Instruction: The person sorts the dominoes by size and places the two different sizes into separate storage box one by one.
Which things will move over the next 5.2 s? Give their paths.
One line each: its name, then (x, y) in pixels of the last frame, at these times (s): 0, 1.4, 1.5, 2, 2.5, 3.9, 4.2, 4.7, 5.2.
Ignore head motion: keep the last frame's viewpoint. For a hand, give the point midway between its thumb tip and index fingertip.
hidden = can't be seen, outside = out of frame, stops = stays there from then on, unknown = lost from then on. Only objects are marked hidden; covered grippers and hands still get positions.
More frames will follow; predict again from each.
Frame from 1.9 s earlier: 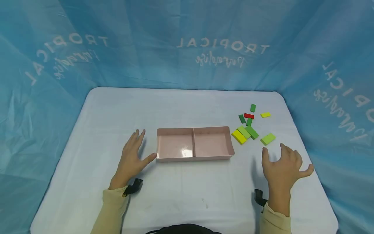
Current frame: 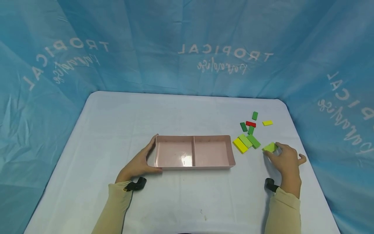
large light green domino: (270, 148) (251, 144) (250, 144) (242, 145) (233, 145) (197, 153) (192, 153) (182, 154) (171, 154)
right hand: (272, 148) (254, 143) (253, 143) (244, 143) (235, 145) (197, 154) (192, 154) (181, 157) (171, 155)

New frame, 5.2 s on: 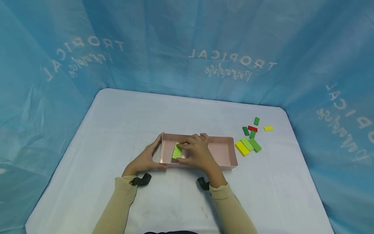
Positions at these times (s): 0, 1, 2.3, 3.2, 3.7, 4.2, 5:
large light green domino: (177, 151) (165, 153) stops
right hand: (177, 153) (164, 155) (164, 153) (221, 139) (250, 144) (263, 146) (260, 147)

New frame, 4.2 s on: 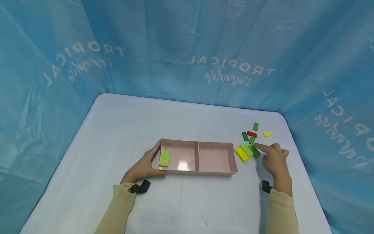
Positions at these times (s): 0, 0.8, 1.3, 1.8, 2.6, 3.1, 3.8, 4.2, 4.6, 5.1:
large green domino: (255, 151) (255, 151) (256, 150) (255, 150) (257, 154) (251, 160) (244, 171) (240, 172) (236, 178) (236, 180)
right hand: (262, 151) (259, 151) (257, 150) (256, 151) (259, 156) (254, 161) (246, 172) (242, 173) (238, 177) (238, 181)

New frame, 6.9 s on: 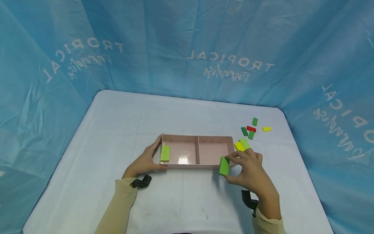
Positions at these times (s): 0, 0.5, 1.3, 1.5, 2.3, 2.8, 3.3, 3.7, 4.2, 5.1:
large green domino: (224, 166) (211, 153) (188, 151) (185, 151) (174, 153) stops
right hand: (226, 168) (212, 155) (189, 152) (187, 152) (174, 154) (172, 156) (172, 156) (172, 155) (192, 144) (227, 141)

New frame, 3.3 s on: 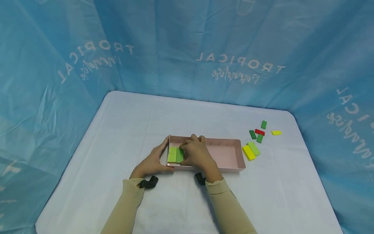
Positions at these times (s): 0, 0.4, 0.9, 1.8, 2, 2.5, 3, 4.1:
right hand: (180, 158) (180, 157) (199, 146) (235, 144) (239, 144) (244, 146) (251, 151) (250, 153)

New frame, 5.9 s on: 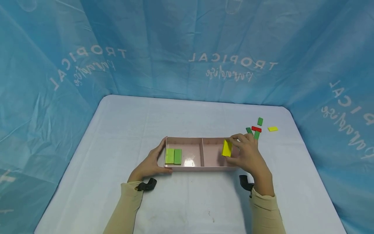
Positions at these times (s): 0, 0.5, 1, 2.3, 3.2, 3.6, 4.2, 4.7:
large yellow domino: (227, 149) (218, 150) (203, 150) (187, 155) stops
right hand: (227, 150) (218, 150) (203, 151) (186, 157) (183, 158) (183, 158) (184, 158) (183, 154)

